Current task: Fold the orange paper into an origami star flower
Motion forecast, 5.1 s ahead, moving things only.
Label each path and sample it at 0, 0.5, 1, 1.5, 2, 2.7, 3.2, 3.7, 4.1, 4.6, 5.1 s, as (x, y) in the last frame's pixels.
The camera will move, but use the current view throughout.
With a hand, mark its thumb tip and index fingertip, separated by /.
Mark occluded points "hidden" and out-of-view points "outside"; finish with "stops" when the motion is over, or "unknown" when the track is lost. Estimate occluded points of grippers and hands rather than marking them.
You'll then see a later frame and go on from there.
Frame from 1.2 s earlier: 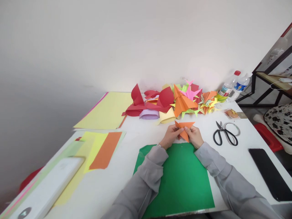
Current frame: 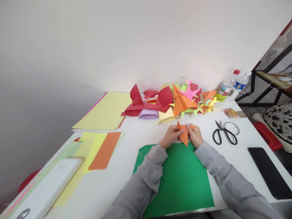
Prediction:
orange folded origami paper: (184, 132) (182, 128) (184, 136) (179, 126) (177, 123) (177, 122) (180, 123) (180, 126) stops
left hand: (186, 130)/(184, 134) (182, 126)/(180, 131) (182, 129)/(184, 136) (182, 126)/(181, 128) (178, 124)/(179, 124) (179, 124)/(180, 124) (181, 125)/(181, 129) (182, 126)/(182, 129) (182, 124)/(183, 130) (186, 130)/(185, 130) (186, 130)/(185, 133)
right hand: (187, 125)/(186, 131) (184, 127)/(186, 131) (185, 134)/(186, 135) (188, 124)/(187, 129) (183, 130)/(184, 127) (182, 130)/(183, 128) (188, 128)/(186, 123) (185, 128)/(186, 127) (184, 128)/(186, 128) (187, 128)/(186, 127) (187, 125)/(187, 131)

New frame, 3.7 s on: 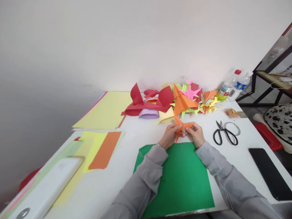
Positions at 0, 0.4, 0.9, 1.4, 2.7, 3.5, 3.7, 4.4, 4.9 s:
right hand: (185, 128)/(187, 127) (185, 128)/(186, 128) (188, 128)/(187, 127) (188, 125)/(188, 131) (190, 124)/(188, 127) (185, 127)/(186, 129) (185, 127)/(186, 129) (188, 124)/(189, 126) (185, 127)/(186, 129)

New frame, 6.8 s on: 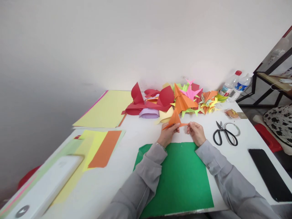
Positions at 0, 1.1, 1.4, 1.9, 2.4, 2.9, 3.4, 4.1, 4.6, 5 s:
orange folded origami paper: (175, 120) (177, 122) (177, 122) (179, 123) (181, 123) (184, 122) (185, 121) (182, 124) stops
left hand: (180, 124)/(178, 125) (182, 126)/(181, 129) (184, 127)/(182, 130) (185, 129)/(181, 132) (183, 127)/(180, 133) (186, 128)/(183, 133) (186, 127)/(184, 133) (184, 126)/(180, 135) stops
right hand: (190, 123)/(189, 127) (188, 125)/(189, 136) (191, 123)/(191, 136) (186, 126)/(188, 135) (183, 128)/(185, 132) (185, 126)/(187, 131) (187, 125)/(187, 130) (181, 132)/(184, 135) stops

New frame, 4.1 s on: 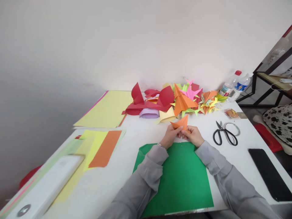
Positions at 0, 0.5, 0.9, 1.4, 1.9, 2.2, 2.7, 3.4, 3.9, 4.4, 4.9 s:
left hand: (184, 126)/(180, 135) (183, 125)/(179, 135) (183, 125)/(179, 134) (184, 126)/(177, 135) (185, 127)/(180, 134) (184, 126)/(178, 134) (183, 124)/(178, 133) (184, 126)/(181, 130) (189, 131)/(185, 132) (187, 128)/(183, 131) (183, 126)/(180, 132)
right hand: (181, 132)/(184, 135) (181, 131)/(184, 135) (181, 130)/(184, 134) (181, 130)/(185, 135) (181, 131)/(185, 134) (181, 131)/(184, 134) (183, 129)/(183, 136) (189, 124)/(189, 130) (187, 125)/(186, 131) (186, 126)/(185, 131) (182, 130)/(184, 134)

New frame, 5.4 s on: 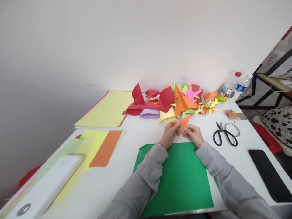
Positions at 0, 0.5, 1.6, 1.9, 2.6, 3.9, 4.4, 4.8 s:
orange folded origami paper: (183, 124) (188, 124) (189, 125) (189, 125) (189, 126) (187, 125) (187, 127) (186, 127)
left hand: (180, 122)/(180, 125) (178, 122)/(184, 128) (186, 132)/(186, 126) (186, 133)/(186, 127) (184, 128)/(185, 131) (185, 131)/(186, 128) (184, 130)/(185, 129) (183, 129)/(183, 128)

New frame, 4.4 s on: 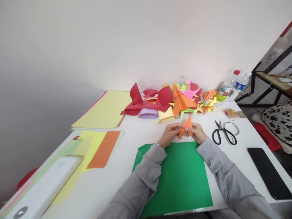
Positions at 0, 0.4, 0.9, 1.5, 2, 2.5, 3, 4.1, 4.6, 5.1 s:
left hand: (182, 130)/(184, 129) (182, 128)/(182, 127) (184, 133)/(186, 127) (182, 127)/(182, 128) (182, 127)/(179, 124) (184, 129)/(184, 127) (186, 132)/(187, 129) (183, 127)/(182, 127) stops
right hand: (185, 129)/(186, 129) (185, 131)/(184, 128) (185, 131)/(185, 128) (185, 131)/(185, 128) (186, 125)/(185, 124) (188, 127)/(188, 121) (188, 126)/(188, 124) (187, 128)/(186, 119) stops

